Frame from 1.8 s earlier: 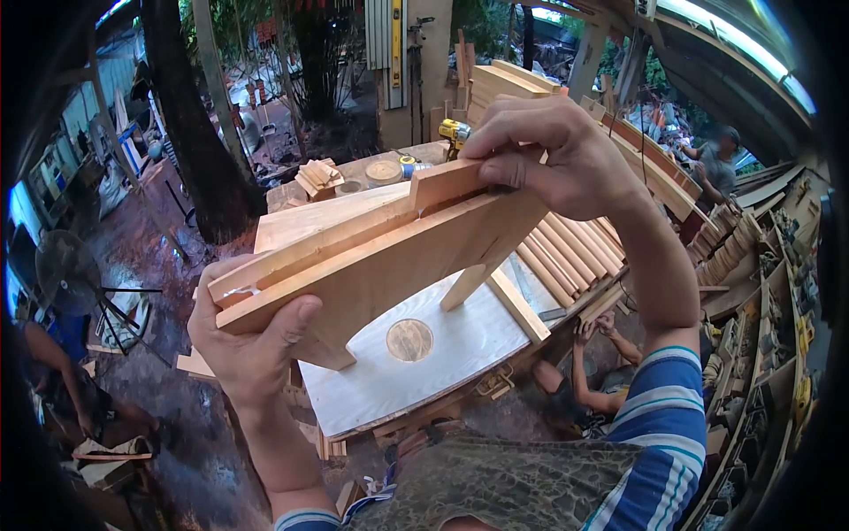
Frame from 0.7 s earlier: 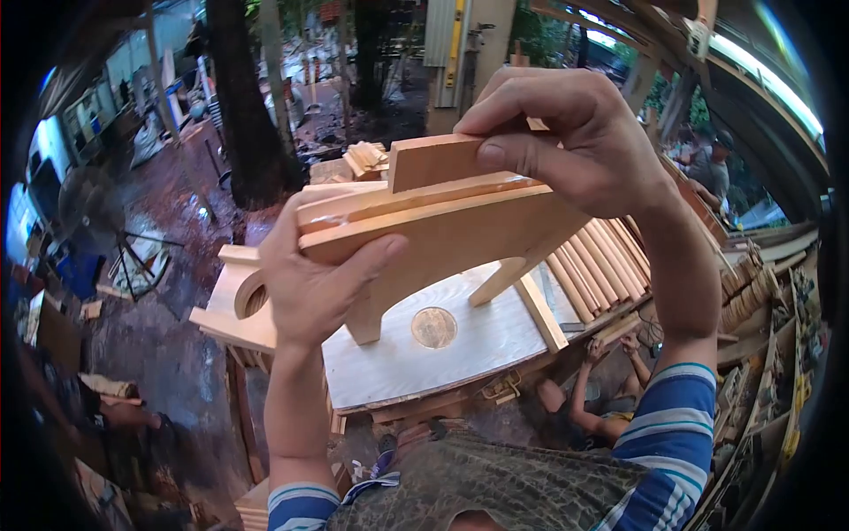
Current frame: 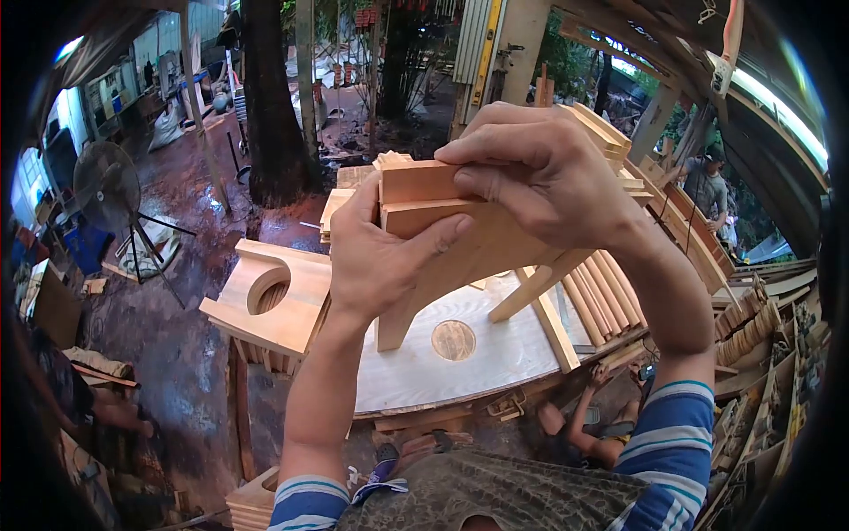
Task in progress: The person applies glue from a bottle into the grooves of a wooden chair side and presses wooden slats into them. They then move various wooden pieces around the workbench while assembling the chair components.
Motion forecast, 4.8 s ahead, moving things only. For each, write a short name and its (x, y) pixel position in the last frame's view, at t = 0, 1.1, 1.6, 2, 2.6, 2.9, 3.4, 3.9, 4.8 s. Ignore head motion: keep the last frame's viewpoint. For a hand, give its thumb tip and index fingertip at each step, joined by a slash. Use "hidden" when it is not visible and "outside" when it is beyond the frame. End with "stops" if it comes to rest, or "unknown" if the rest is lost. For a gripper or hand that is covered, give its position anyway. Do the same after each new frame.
arched wooden chair side panel: (464, 246) (479, 206) (440, 192) (462, 198) (529, 206) (535, 201) (538, 204) (530, 196) (519, 172)
short flat wooden slat: (431, 182) (425, 164) (409, 139) (432, 141) (426, 145) (423, 147) (417, 150) (388, 140) (391, 117)
short flat wooden slat: hidden hidden (472, 279) (472, 279) (472, 279) (525, 243) (656, 146) (576, 135) (521, 124)
left hand: (467, 224)/(433, 180) (442, 200)/(399, 149) (432, 168)/(394, 122) (437, 174)/(398, 120) (477, 201)/(486, 127) (486, 212)/(491, 127) (479, 224)/(496, 134) (474, 210)/(509, 113) (454, 183)/(485, 108)
right hand: (470, 178)/(451, 161) (356, 61)/(341, 80) (361, 67)/(362, 89) outside/(396, 41) (609, 209)/(603, 202) (494, 267)/(492, 262) (652, 164)/(653, 148) (572, 136)/(556, 119) (543, 49)/(525, 53)

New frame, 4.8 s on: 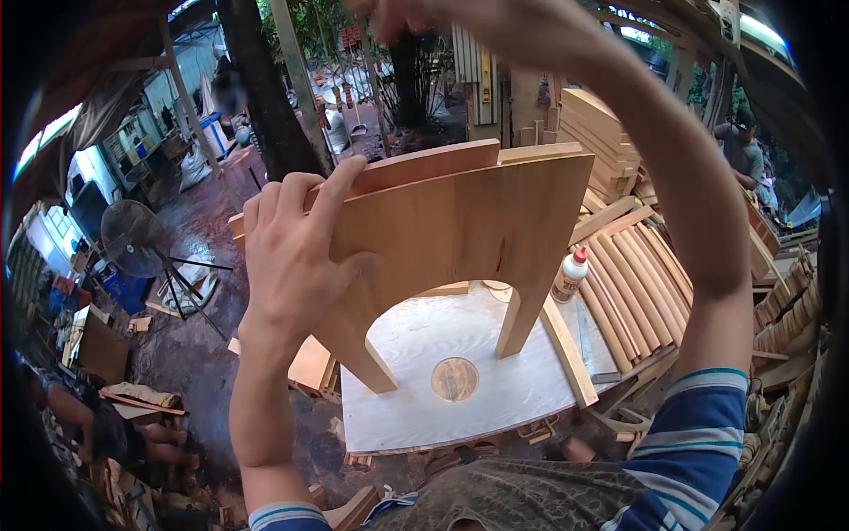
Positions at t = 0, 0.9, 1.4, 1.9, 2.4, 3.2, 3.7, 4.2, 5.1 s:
arched wooden chair side panel: (431, 232) (413, 252) (410, 259) (454, 238) (445, 240) (408, 238) (420, 247) (491, 222) (448, 236)
short flat wooden slat: (241, 223) (234, 236) (230, 236) hidden hidden hidden hidden hidden hidden
short flat wooden slat: (418, 166) (395, 191) (395, 191) (414, 174) (416, 176) (379, 187) (399, 194) (403, 148) (312, 183)
long wooden stick: (568, 352) (568, 352) (568, 352) (565, 350) (612, 337) (567, 259) (683, 318) (544, 362) (545, 361)
left hand: (352, 262)/(356, 165) (359, 267)/(355, 188) (346, 264)/(328, 167) (357, 265)/(333, 181) (359, 278)/(322, 189) (361, 244)/(322, 176) (361, 255)/(330, 172) (433, 220)/(390, 153) (424, 180)/(353, 181)
right hand: (388, 54)/(395, 64) (184, 67)/(225, 87) (294, 27)/(302, 47) (556, 340)/(574, 311) (607, 327)/(616, 297) (546, 230)/(548, 135) (669, 297)/(696, 250) (541, 366)/(547, 341) (496, 225)/(495, 222)

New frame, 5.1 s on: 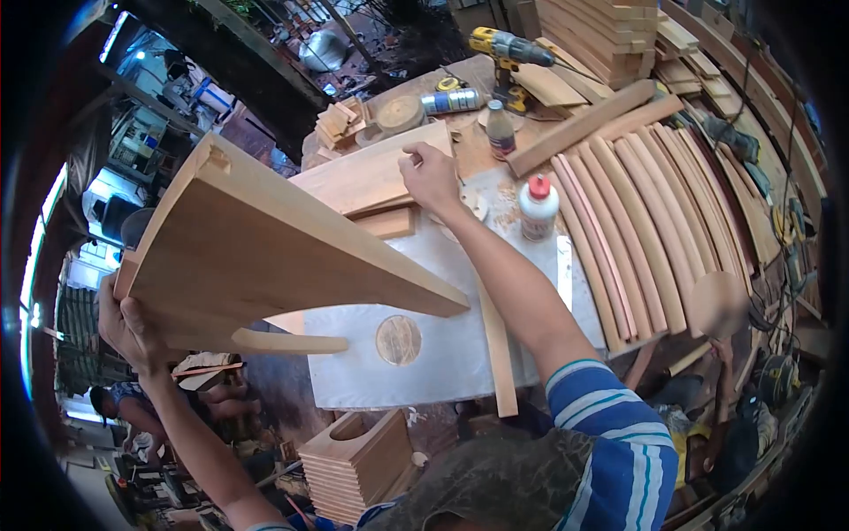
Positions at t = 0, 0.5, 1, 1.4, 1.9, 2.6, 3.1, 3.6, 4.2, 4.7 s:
arched wooden chair side panel: (245, 259) (225, 275) (209, 289) (183, 306) (177, 304) (190, 303) (183, 310) (147, 338) (175, 297) (168, 348)
short flat wooden slat: (127, 272) hidden hidden hidden hidden hidden hidden hidden (125, 252) (114, 295)
short flat wooden slat: hidden hidden hidden hidden hidden hidden hidden hidden (71, 319) (39, 265)
bunch of small wooden slats: hidden hidden hidden hidden hidden (353, 118) (311, 204) (333, 244) (355, 282) (355, 282)

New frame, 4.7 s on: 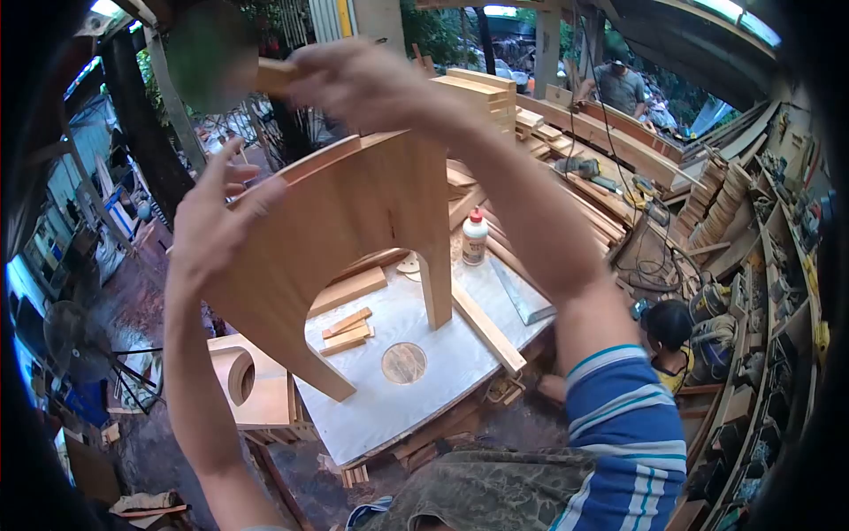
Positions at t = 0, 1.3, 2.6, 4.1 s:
arched wooden chair side panel: (338, 226) (399, 192) (421, 194) (410, 198)
short flat wooden slat: hidden (253, 200) (350, 174) (273, 189)
short flat wooden slat: (276, 76) (405, 128) (412, 117) (413, 117)
long wooden stick: (486, 325) (486, 325) (470, 319) (491, 208)
left hand: (275, 190)/(245, 147) (378, 187)/(369, 127) (414, 172)/(404, 117) (412, 173)/(393, 119)
right hand: (292, 103)/(294, 97) (394, 51)/(352, 83) (479, 324)/(479, 300) (519, 213)/(501, 171)

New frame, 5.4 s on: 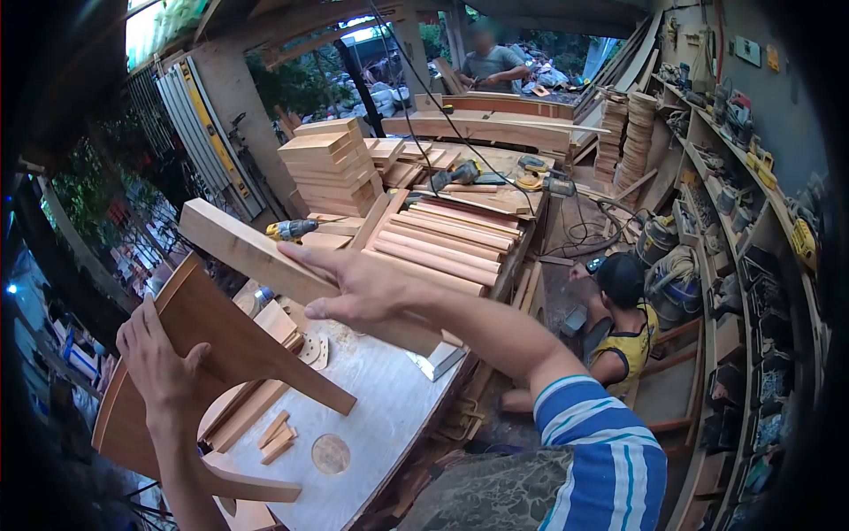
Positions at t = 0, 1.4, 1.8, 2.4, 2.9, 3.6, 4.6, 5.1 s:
arched wooden chair side panel: (199, 352) (196, 360) (194, 371) (201, 355) (201, 350) (174, 354) (200, 358) (195, 368)
short flat wooden slat: (105, 412) (106, 411) (110, 423) (110, 406) (116, 390) (104, 389) (106, 400) (108, 406)
short flat wooden slat: hidden hidden hidden (121, 378) (123, 368) (126, 356) (124, 366) (123, 371)
short flat wooden slat: (175, 279) (164, 296) (163, 302) (172, 283) (177, 278) (169, 291) (166, 291) (178, 284)
long wooden stick: (312, 285) (208, 245) (338, 279) (373, 381) (383, 387) stops
left hand: (193, 351)/(145, 294) (186, 346)/(139, 306) (187, 340)/(145, 308) (194, 345)/(155, 314) (201, 344)/(162, 282) (198, 330)/(155, 287) (153, 389)/(118, 353) (196, 337)/(158, 291)
right hand: (312, 314)/(285, 240) (219, 266)/(186, 242) (293, 267)/(283, 226) (382, 394)/(369, 372) (342, 362)/(330, 342) (180, 300)/(166, 271) (396, 230)/(394, 219) (251, 165)/(253, 188)

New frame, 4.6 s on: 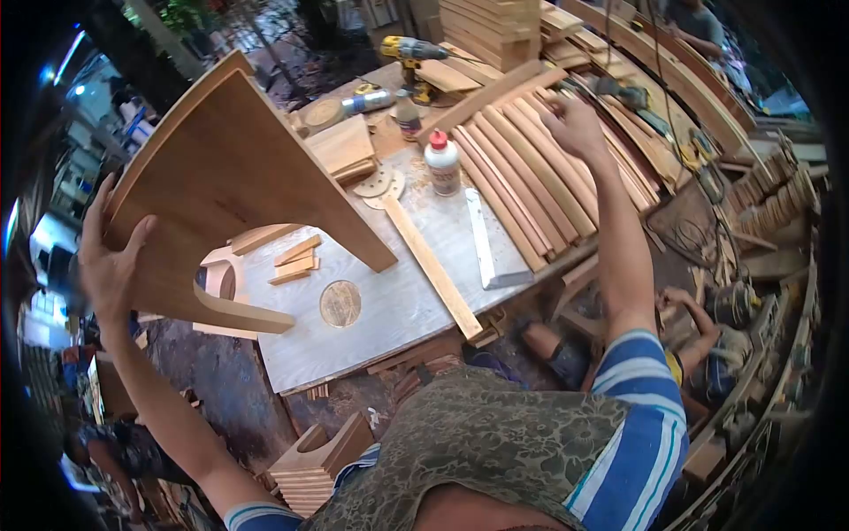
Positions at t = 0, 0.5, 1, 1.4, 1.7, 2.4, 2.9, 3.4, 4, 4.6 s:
arched wooden chair side panel: (219, 179) (194, 204) (169, 218) (169, 216) (178, 212) (226, 180) (231, 164) (193, 196) (192, 200) (187, 203)
short flat wooden slat: (80, 246) (78, 257) (80, 270) (84, 265) (81, 269) (102, 220) (114, 193) (86, 245) (86, 252) (80, 271)
short flat wooden slat: (199, 90) (202, 88) (170, 124) (166, 127) (165, 132) (212, 76) (211, 71) (216, 72) (212, 76) (183, 107)
long wooden stick: (431, 265) (431, 265) (431, 265) (431, 265) (431, 265) (429, 266) (407, 161) (217, 66) (244, 52) (370, 69)
left hand: (146, 217)/(115, 174) (209, 161)/(170, 97) (166, 198)/(129, 163) (166, 200)/(130, 164) (164, 197)/(129, 162) (241, 148)/(200, 79) (242, 150)/(202, 79) (227, 146)/(193, 79) (222, 145)/(190, 96) (179, 205)/(145, 151)
right hand: (545, 111)/(547, 97) outside (148, 50)/(160, 49) (130, 18)/(135, 31) (129, 77)/(142, 89) (433, 295)/(448, 268) (462, 234)/(451, 177) (139, 124)/(155, 27) (195, 68)/outside (376, 142)/(370, 8)

